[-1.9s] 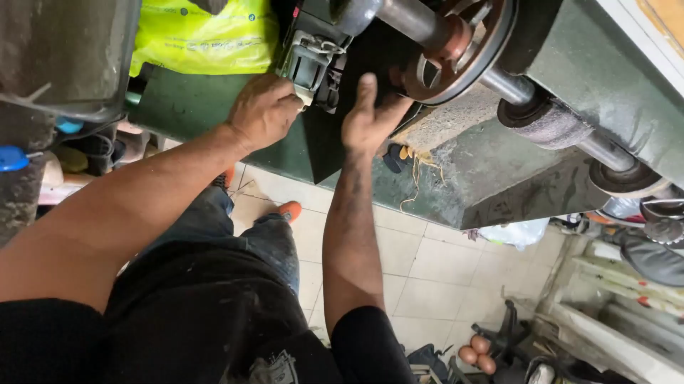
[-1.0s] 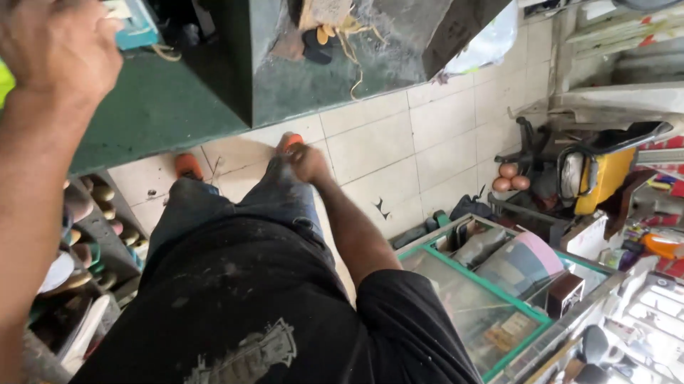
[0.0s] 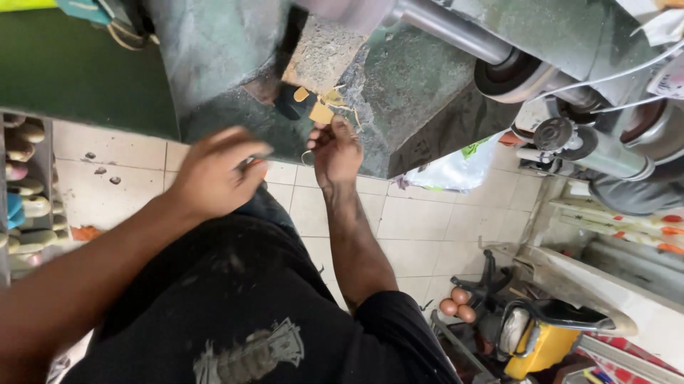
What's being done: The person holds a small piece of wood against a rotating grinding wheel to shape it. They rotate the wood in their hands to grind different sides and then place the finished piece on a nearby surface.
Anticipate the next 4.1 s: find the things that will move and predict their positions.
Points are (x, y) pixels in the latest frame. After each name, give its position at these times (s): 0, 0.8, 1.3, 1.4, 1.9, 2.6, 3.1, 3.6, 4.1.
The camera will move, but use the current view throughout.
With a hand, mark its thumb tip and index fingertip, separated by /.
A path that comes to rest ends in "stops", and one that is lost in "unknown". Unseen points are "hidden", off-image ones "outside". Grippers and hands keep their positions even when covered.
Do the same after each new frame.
small flat tan piece: (322, 113) (429, 147) (485, 119) (489, 118) (476, 104) (491, 113) (471, 99) (495, 120) (477, 103)
left hand: (270, 158)/(265, 153) (429, 154)/(432, 140) (489, 136)/(499, 124) (493, 132)/(504, 120) (478, 111)/(491, 104) (497, 125)/(509, 117) (475, 105)/(484, 99) (501, 134)/(519, 123) (477, 112)/(491, 104)
right hand: (337, 118)/(329, 121) (438, 165)/(440, 155) (490, 137)/(496, 124) (495, 134)/(500, 121) (485, 116)/(490, 106) (493, 128)/(501, 117) (479, 109)/(483, 101) (496, 134)/(507, 123) (483, 116)/(490, 104)

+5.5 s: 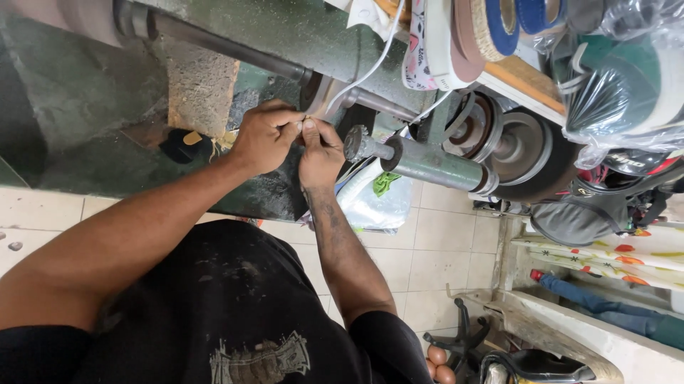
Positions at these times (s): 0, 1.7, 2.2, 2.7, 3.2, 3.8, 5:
small flat tan piece: (307, 117) hidden hidden hidden hidden (262, 167) (301, 131)
white and pink patterned shoe with white laces: (440, 47) outside outside outside outside hidden hidden
blue sandal with woven sole: (495, 28) outside outside outside outside hidden hidden
left hand: (298, 121)/(306, 113) outside (406, 17)/outside outside outside (260, 170)/(250, 164) (294, 137)/(299, 129)
right hand: (307, 121)/(306, 118) outside outside outside (501, 53)/outside (266, 181)/(268, 181) (301, 146)/(303, 131)

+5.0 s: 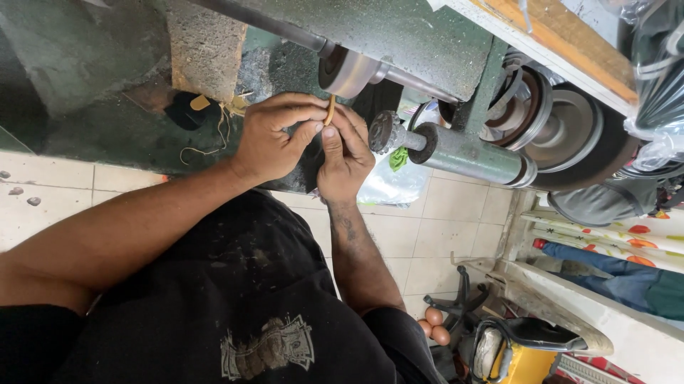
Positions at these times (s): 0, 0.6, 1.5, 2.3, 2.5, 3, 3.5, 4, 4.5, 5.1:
small flat tan piece: (330, 110) (323, 94) (322, 92) (328, 97) (324, 94) (332, 103) (328, 99) (329, 99) (327, 106) (326, 94)
left hand: (322, 117)/(328, 108) (320, 91)/(323, 87) (317, 92)/(321, 86) (321, 100)/(326, 91) (320, 93)/(321, 86) (323, 107)/(332, 98) (318, 104)/(324, 92) (319, 103)/(325, 90) (320, 107)/(326, 93) (325, 89)/(324, 81)
right hand: (329, 126)/(332, 109) (328, 101)/(325, 93) (328, 98)/(323, 94) (329, 107)/(329, 95) (329, 99)/(323, 93) (328, 116)/(335, 101) (328, 111)/(331, 95) (325, 111)/(332, 96) (330, 117)/(334, 96) (331, 98)/(322, 94)

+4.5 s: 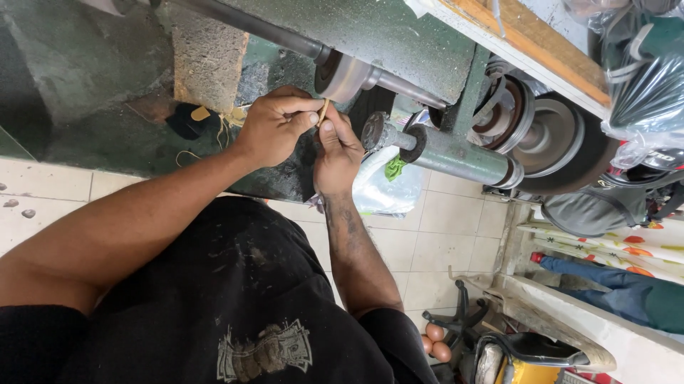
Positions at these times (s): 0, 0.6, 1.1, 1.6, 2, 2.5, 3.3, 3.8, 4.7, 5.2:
left hand: (316, 113)/(322, 100) (321, 97)/(320, 90) (322, 98)/(322, 93) (318, 129)/(307, 124) (316, 126)/(321, 114) (316, 105)/(320, 96) (321, 116)/(327, 104) (318, 102)/(322, 94) stops
right hand: (325, 122)/(329, 103) (326, 105)/(318, 102) (326, 107)/(319, 102) (320, 128)/(326, 121) (327, 126)/(326, 113) (330, 108)/(324, 99) (327, 126)/(332, 108) (324, 114)/(327, 101) (322, 113)/(327, 100) (323, 108)/(320, 98)

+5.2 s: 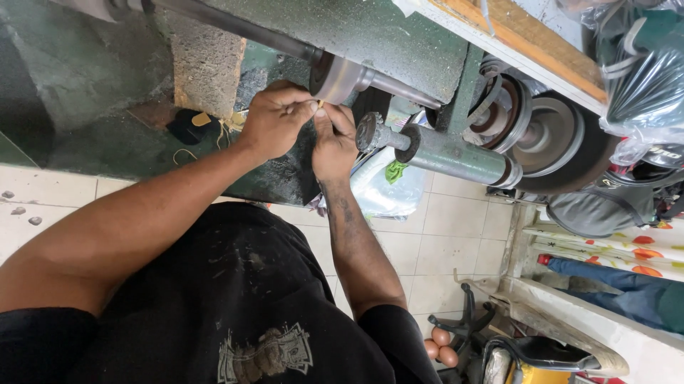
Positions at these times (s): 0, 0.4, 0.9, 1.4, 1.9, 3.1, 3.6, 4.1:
small flat tan piece: (320, 103) (325, 121) (322, 111) (321, 104) (320, 104) (323, 112) (324, 110) (320, 105)
left hand: (314, 103)/(317, 99) (317, 130)/(326, 117) (312, 115)/(321, 106) (315, 104)/(317, 98) (311, 105)/(317, 100) (315, 121)/(324, 114) (315, 114)/(323, 106) (316, 106)/(320, 100)
right hand: (321, 110)/(318, 100) (318, 139)/(329, 120) (318, 126)/(327, 109) (320, 112)/(320, 102) (319, 112)/(319, 101) (315, 127)/(325, 111) (317, 124)/(327, 109) (316, 113)/(322, 102)

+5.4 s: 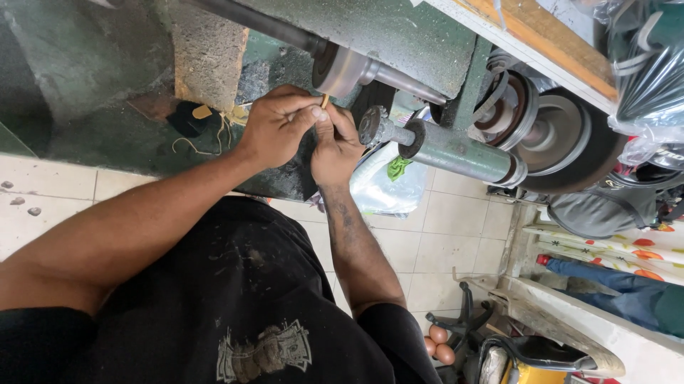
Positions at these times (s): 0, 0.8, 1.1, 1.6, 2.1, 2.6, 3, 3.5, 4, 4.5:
small flat tan piece: (325, 101) (325, 114) (326, 107) (323, 100) (316, 94) (326, 119) (315, 123) (322, 115) (324, 114) (323, 102)
left hand: (319, 106)/(326, 98) (312, 117)/(324, 101) (312, 114)/(322, 98) (314, 99)/(320, 89) (311, 83)/(319, 85) (320, 127)/(317, 111) (308, 129)/(311, 122) (314, 124)/(318, 116) (319, 122)/(323, 112) (317, 107)/(322, 101)
right hand: (322, 113)/(326, 100) (324, 129)/(330, 110) (325, 124)/(330, 106) (325, 108)/(322, 94) (327, 92)/(315, 93) (328, 134)/(324, 120) (316, 136)/(321, 126) (322, 127)/(326, 119) (323, 128)/(327, 117) (322, 114)/(327, 105)

